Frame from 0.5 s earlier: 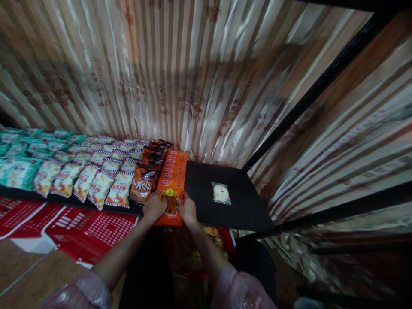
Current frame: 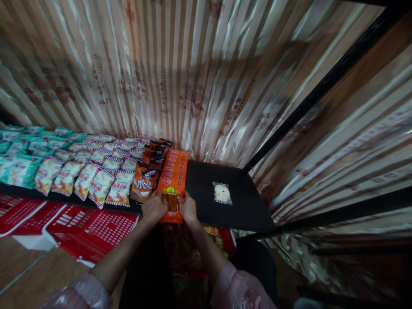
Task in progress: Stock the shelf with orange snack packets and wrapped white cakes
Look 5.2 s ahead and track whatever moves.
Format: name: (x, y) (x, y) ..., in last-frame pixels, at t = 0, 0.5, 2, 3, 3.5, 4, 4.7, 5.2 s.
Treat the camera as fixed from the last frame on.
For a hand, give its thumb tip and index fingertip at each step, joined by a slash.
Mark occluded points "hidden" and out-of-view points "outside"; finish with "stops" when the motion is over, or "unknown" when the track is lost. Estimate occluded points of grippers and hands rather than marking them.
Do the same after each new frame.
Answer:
left hand: (164, 200)/(162, 194) (171, 198)/(171, 191) unknown
right hand: (180, 197)/(182, 193) (179, 197)/(182, 193) (179, 197)/(184, 191) (179, 193)/(180, 183) (180, 189)/(180, 182) (179, 187)/(181, 178) (191, 189)/(190, 184) (195, 192)/(192, 187)

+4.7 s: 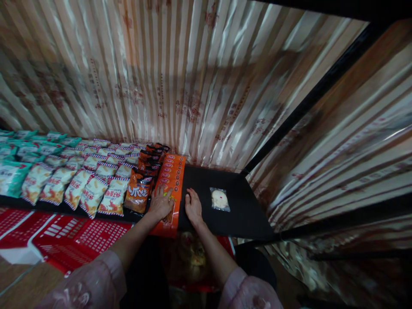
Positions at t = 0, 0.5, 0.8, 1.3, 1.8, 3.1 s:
left hand: (172, 199)/(172, 188) (172, 199)/(172, 188) (172, 199)/(172, 188) (172, 197)/(171, 188) (190, 224)/(195, 219) unknown
right hand: (188, 195)/(187, 190) (192, 198)/(189, 193) (188, 199)/(185, 194) (187, 196)/(184, 191) (196, 210)/(192, 204) (192, 242)/(189, 236)

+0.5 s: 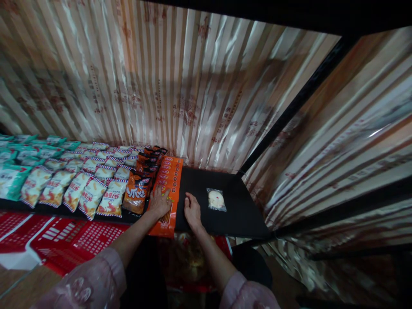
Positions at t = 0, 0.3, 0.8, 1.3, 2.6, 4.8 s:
left hand: (169, 200)/(170, 189) (169, 200)/(169, 189) (170, 198)/(169, 189) (187, 223)/(192, 219) unknown
right hand: (188, 199)/(186, 194) (185, 200)/(182, 194) (184, 196)/(181, 192) (192, 210)/(189, 204) (190, 243)/(187, 237) (192, 270)/(191, 264)

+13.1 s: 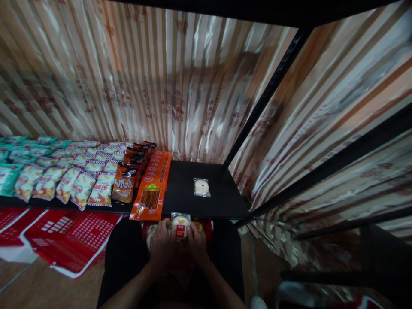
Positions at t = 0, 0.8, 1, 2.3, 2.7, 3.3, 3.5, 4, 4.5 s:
wrapped white cake with red label: (180, 227) (181, 205) (182, 200) (181, 178) (182, 173) (181, 167) (181, 165) (181, 162) (180, 160)
left hand: (172, 226)/(170, 222) (176, 204)/(176, 200) (176, 201)/(176, 195) (180, 182)/(178, 179) (182, 176)/(180, 172) (180, 174)/(178, 167) (181, 172)/(179, 166) (183, 165)/(179, 164) (182, 162)/(179, 161)
right hand: (189, 226)/(184, 226) (188, 203)/(185, 201) (187, 199)/(186, 197) (186, 179)/(186, 180) (187, 173)/(187, 175) (186, 168)/(187, 169) (186, 166)/(186, 166) (186, 163)/(186, 163) (184, 160)/(185, 160)

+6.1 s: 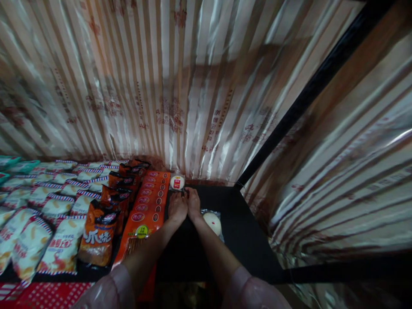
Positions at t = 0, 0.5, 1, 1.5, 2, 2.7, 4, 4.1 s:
wrapped white cake with red label: (212, 224) (209, 221) (206, 228) (200, 240) (194, 248) (186, 244) (182, 232) (183, 231)
left hand: (183, 198)/(182, 194) (207, 228)/(211, 222) (209, 260)/(206, 236) (202, 276)/(201, 248) (190, 277)/(194, 256) (184, 257)/(184, 249) (180, 249)/(178, 248) (182, 249)/(179, 246)
right hand: (188, 194)/(186, 190) (217, 217)/(215, 210) (221, 235)/(220, 225) (214, 245)/(214, 234) (206, 250)/(202, 242) (198, 246)/(193, 255) (187, 248)/(188, 247) (187, 247)/(188, 245)

